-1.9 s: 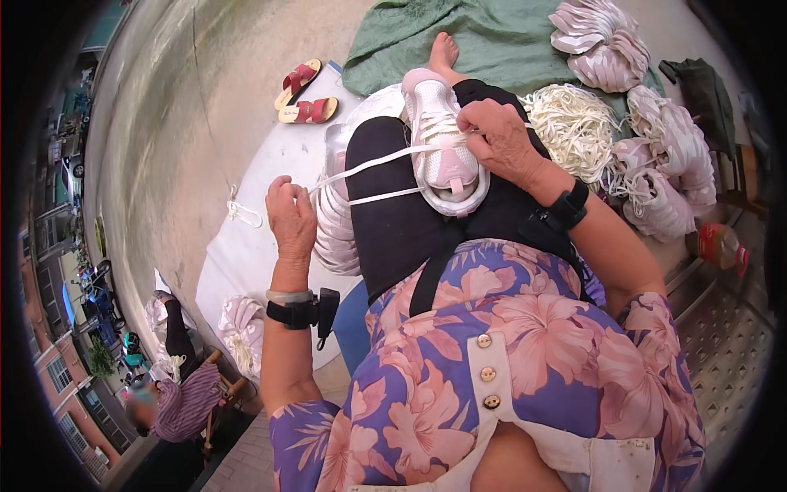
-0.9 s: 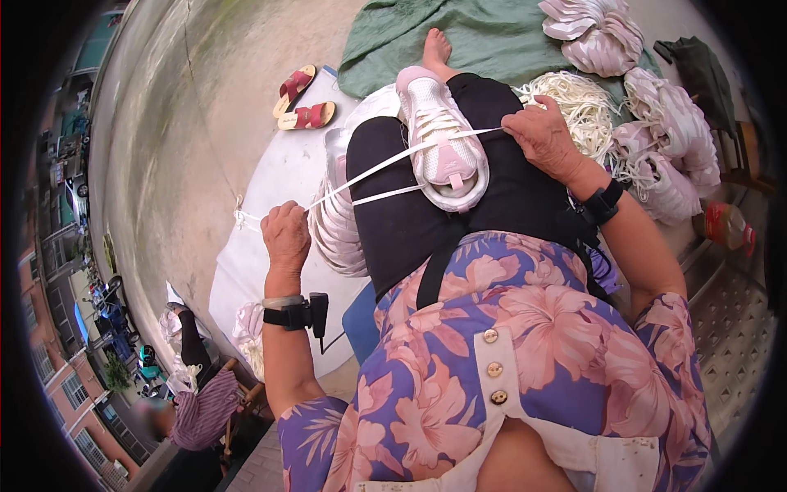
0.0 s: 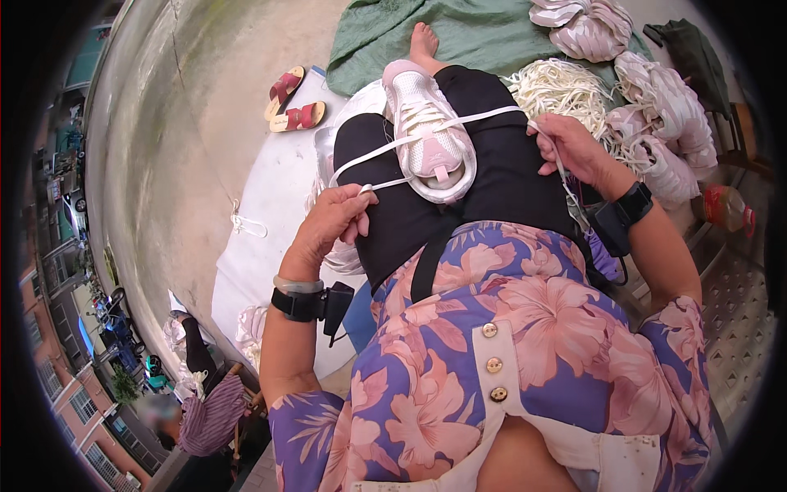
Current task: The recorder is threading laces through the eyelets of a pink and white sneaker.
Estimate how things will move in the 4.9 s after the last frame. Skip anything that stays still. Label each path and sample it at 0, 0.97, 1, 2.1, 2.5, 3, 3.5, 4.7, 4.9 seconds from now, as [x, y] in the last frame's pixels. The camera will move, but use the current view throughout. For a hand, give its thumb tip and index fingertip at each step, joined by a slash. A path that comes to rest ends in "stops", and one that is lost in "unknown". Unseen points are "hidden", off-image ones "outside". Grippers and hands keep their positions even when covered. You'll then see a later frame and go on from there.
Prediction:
pink and white sneaker upper: [428, 130] [428, 130] [428, 130] [429, 131] [429, 132] [426, 132] [426, 131] [417, 113] [428, 131]
left hand: [364, 194]/[373, 205] [351, 138]/[355, 151] [320, 129]/[326, 139] [388, 150]/[391, 157] [390, 142]/[395, 150] [393, 136]/[398, 149] [409, 128]/[401, 132] [409, 150]/[409, 136] [409, 152]/[407, 136]
right hand: [540, 122]/[535, 132] [488, 124]/[480, 136] [489, 123]/[481, 134] [459, 119]/[461, 125] [455, 121]/[465, 125] [453, 137]/[465, 128] [457, 132]/[464, 125] [429, 153]/[429, 150] [510, 160]/[516, 160]

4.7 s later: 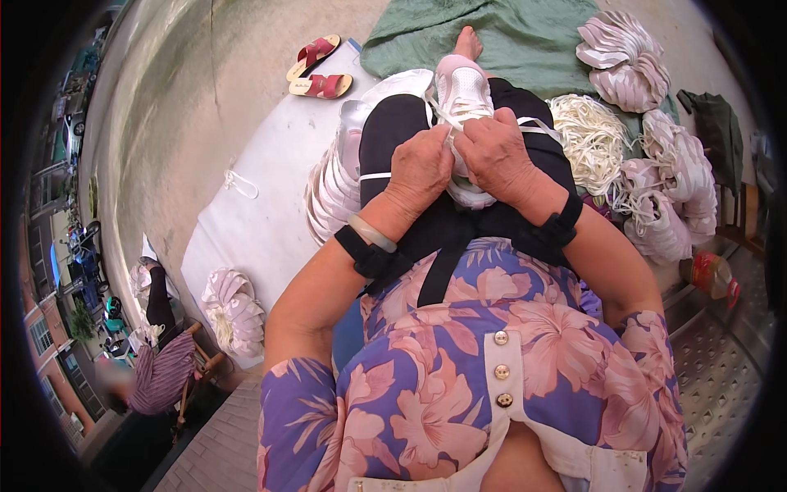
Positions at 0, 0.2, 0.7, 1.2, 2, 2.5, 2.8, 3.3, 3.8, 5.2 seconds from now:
pink and white sneaker upper: [466, 111] [469, 131] [470, 132] [470, 132] [474, 120] [482, 127] [473, 133] stops
white shoelace: [469, 112] [472, 127] [472, 128] [472, 130] [488, 124] [490, 125] [469, 129] [463, 131] [469, 129] [470, 131]
left hand: [446, 144]/[449, 130] [445, 147]/[447, 130] [434, 133]/[427, 123] [445, 121]/[443, 131] [479, 144]/[479, 133] [473, 143]/[474, 132] [322, 185]/[318, 179] [379, 162]/[376, 149] [427, 160]/[424, 154] [422, 170]/[420, 170]
right hand: [467, 153]/[469, 150] [542, 181]/[549, 183] [569, 184]/[570, 166] [518, 179]/[517, 161] [493, 154]/[502, 146] [497, 155]/[498, 130] [499, 155]/[507, 122] [507, 127]/[512, 120] [515, 121]/[508, 126] [499, 160]/[506, 157]

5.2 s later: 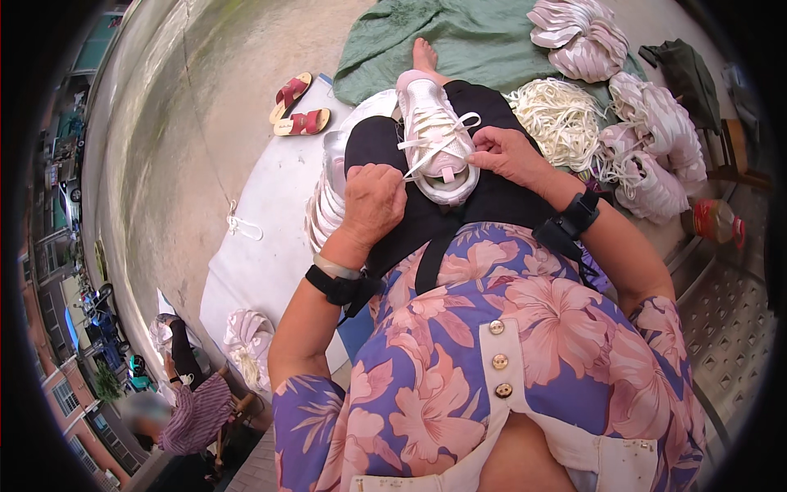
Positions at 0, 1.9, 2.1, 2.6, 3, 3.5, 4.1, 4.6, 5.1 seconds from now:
left hand: [399, 181]/[398, 182] [405, 146]/[397, 141] [400, 166]/[391, 157] [326, 207]/[324, 206] [299, 225]/[294, 231] [382, 188]/[383, 201] [403, 141]/[404, 147] [394, 150]/[398, 154] [398, 153]/[400, 154]
right hand: [468, 157]/[475, 153] [489, 154]/[493, 153] [499, 146]/[504, 141] [566, 142]/[566, 139] [567, 138]/[570, 138] [520, 122]/[519, 127] [472, 130]/[468, 130] [475, 133]/[473, 133] [469, 139]/[472, 137]

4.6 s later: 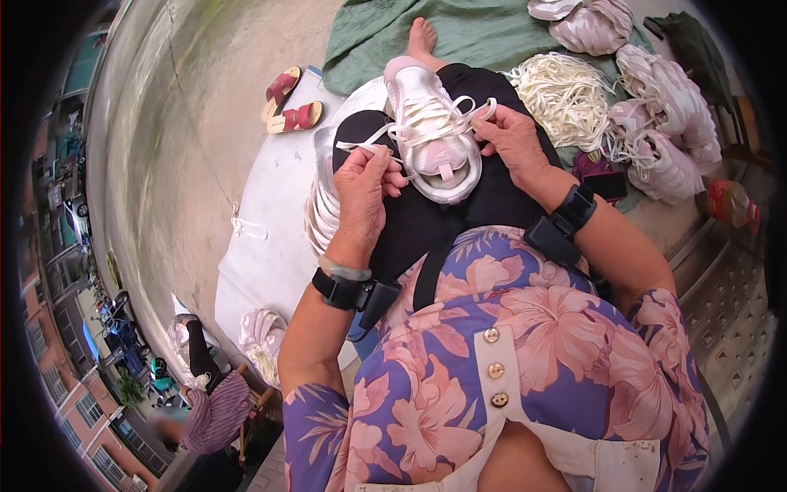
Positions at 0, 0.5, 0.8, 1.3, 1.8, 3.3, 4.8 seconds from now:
left hand: [384, 149]/[389, 152] [388, 151]/[391, 151] [397, 147]/[402, 155] [400, 142]/[406, 151] [411, 137]/[406, 146] [448, 145]/[452, 144] [316, 205]/[322, 212]
right hand: [472, 121]/[471, 121] [466, 129]/[469, 126] [469, 126]/[480, 134] [439, 160]/[436, 166] [427, 152]/[419, 155] [457, 130]/[463, 138] [491, 119]/[492, 118]

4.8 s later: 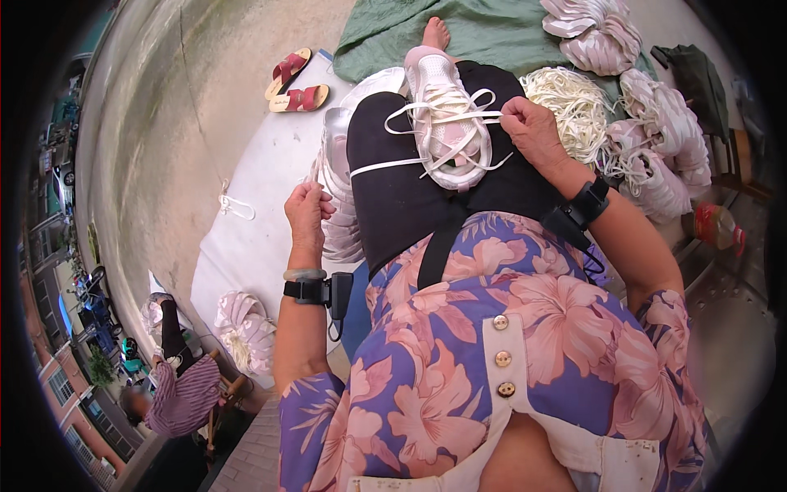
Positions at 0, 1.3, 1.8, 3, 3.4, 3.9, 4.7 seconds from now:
pink and white sneaker upper: [339, 123] [339, 123] [343, 120] [345, 129] [363, 116] [400, 117] [402, 114]
left hand: [316, 182]/[321, 189] [378, 127]/[377, 125] [332, 149]/[325, 145] [318, 128]/[303, 153] [355, 136]/[328, 141] [384, 163]/[369, 155] [353, 158]/[348, 164]
right hand: [504, 115]/[504, 116] [480, 115]/[483, 123] [502, 127]/[500, 125] [476, 129]/[478, 120] [476, 130]/[476, 121] [487, 133]/[497, 124] [420, 159]/[411, 150]

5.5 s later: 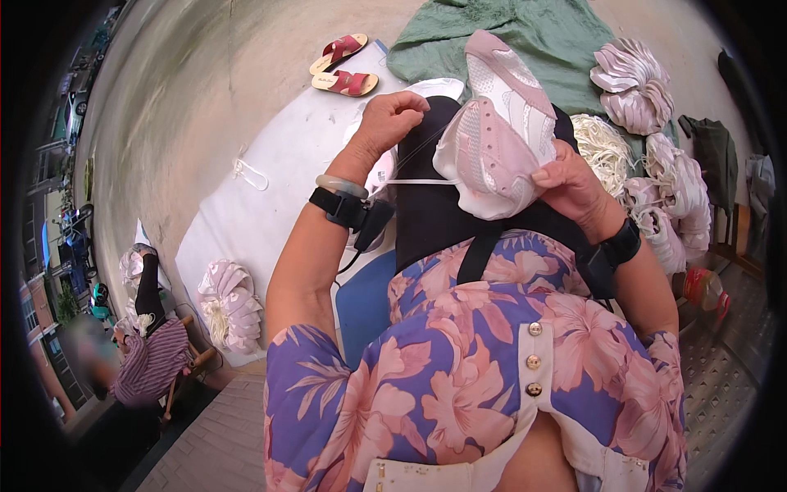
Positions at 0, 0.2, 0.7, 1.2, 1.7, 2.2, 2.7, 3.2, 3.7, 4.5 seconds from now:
pink and white sneaker upper: [498, 129] [497, 133] [501, 154] [502, 145] [494, 142] [483, 149] [478, 147] [504, 145] stops
white shoelace: hidden hidden hidden hidden hidden hidden [564, 169] [591, 159] [563, 180] [537, 147]
left hand: [423, 117]/[427, 115] [439, 152]/[448, 158] [477, 188]/[469, 205] [499, 170]/[476, 182] [491, 173]/[471, 163] [482, 185]/[469, 177] [477, 197]/[467, 184] [513, 193]/[511, 161] [515, 191]/[512, 194] [505, 163]/[500, 163]
right hand: [532, 181]/[504, 157] [541, 164]/[512, 137] [550, 186]/[534, 165] [548, 164]/[548, 143] [527, 180]/[533, 145] [565, 158]/[562, 148] [563, 168]/[561, 168] [592, 169]/[587, 158] [618, 177]/[613, 170] [569, 142]/[567, 146]

